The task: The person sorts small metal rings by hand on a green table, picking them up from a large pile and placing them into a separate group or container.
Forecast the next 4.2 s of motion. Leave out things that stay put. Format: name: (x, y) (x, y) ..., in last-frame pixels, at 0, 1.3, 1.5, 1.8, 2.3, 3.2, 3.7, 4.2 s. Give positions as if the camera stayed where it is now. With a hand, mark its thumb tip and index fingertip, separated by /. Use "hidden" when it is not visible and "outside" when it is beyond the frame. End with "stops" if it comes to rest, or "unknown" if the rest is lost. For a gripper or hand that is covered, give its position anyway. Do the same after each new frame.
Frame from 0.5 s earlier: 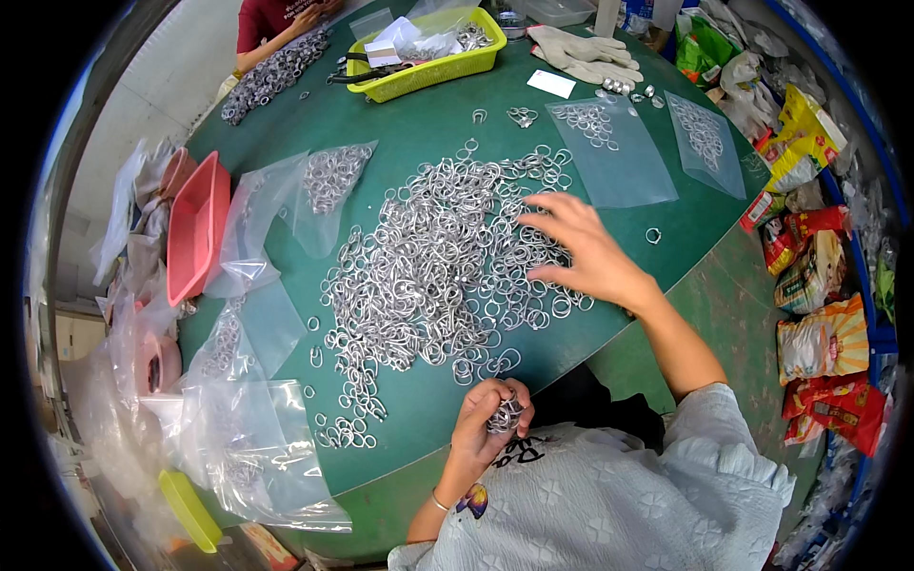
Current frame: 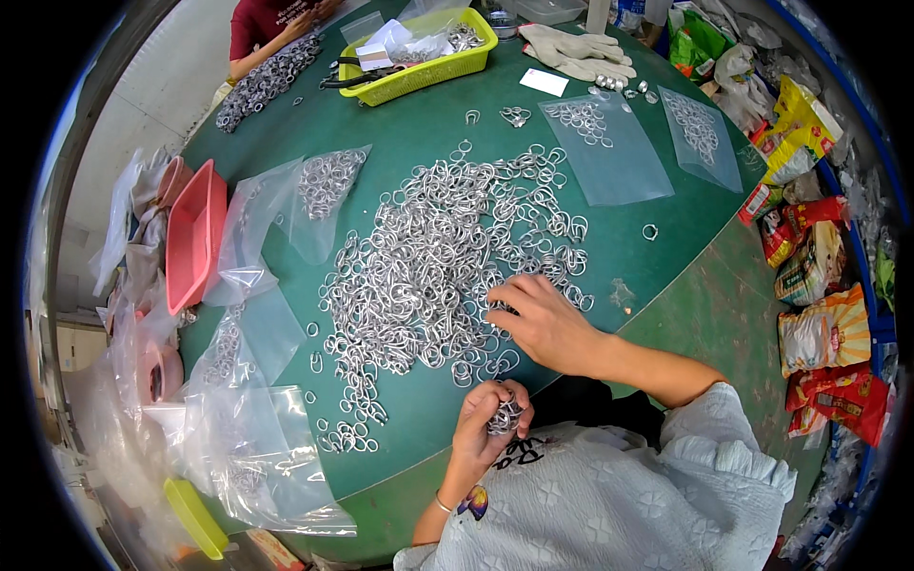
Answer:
right hand: (512, 331)/(494, 319) (564, 242)/(569, 229) (556, 259)/(556, 237) (551, 249)/(557, 243) (556, 262)/(551, 241) (513, 252)/(494, 227) (479, 246)/(466, 197) (459, 356)/(428, 325)

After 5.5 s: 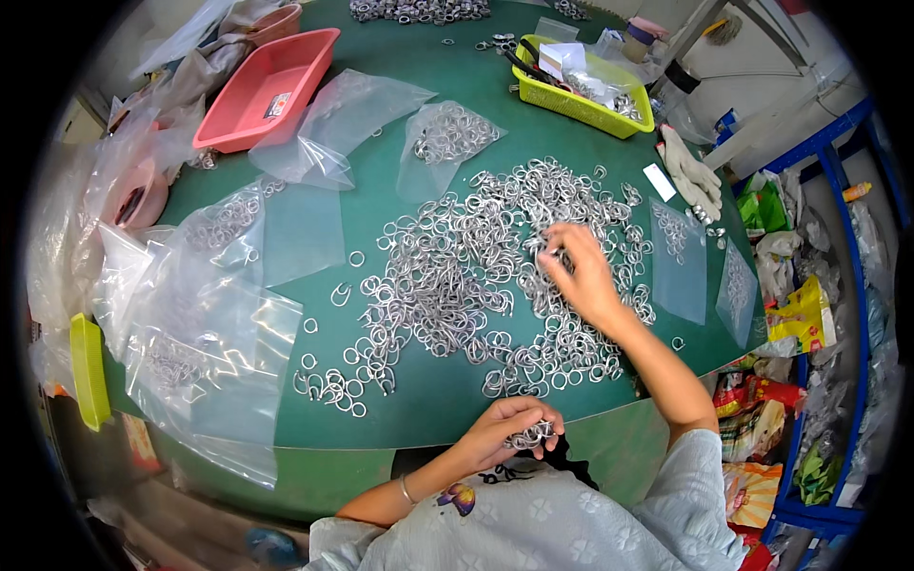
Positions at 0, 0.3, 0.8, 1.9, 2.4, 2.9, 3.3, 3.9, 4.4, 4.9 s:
handful of silver metal rings: (530, 435) (529, 433) (524, 426) (488, 308) (489, 325) (494, 317) (489, 314) hidden hidden hidden
small silver metal ring: hidden hidden hidden hidden hidden (523, 229) (508, 270) (502, 277) hidden hidden
left hand: (533, 409)/(549, 420) (534, 407)/(547, 419) (529, 402)/(542, 411) (485, 280)/(500, 274) (498, 295)/(509, 299) (494, 288)/(505, 291) (491, 286)/(499, 263) (489, 289)/(495, 276) (492, 289)/(495, 276) (497, 295)/(502, 285)
right hand: (543, 259)/(554, 251) (504, 336)/(498, 319) (524, 219)/(525, 215) (536, 239)/(543, 231) (527, 234)/(531, 224) (522, 242)/(529, 234) (516, 277)/(512, 266) (514, 289)/(513, 272) (543, 262)/(538, 231) (528, 294)/(513, 268)

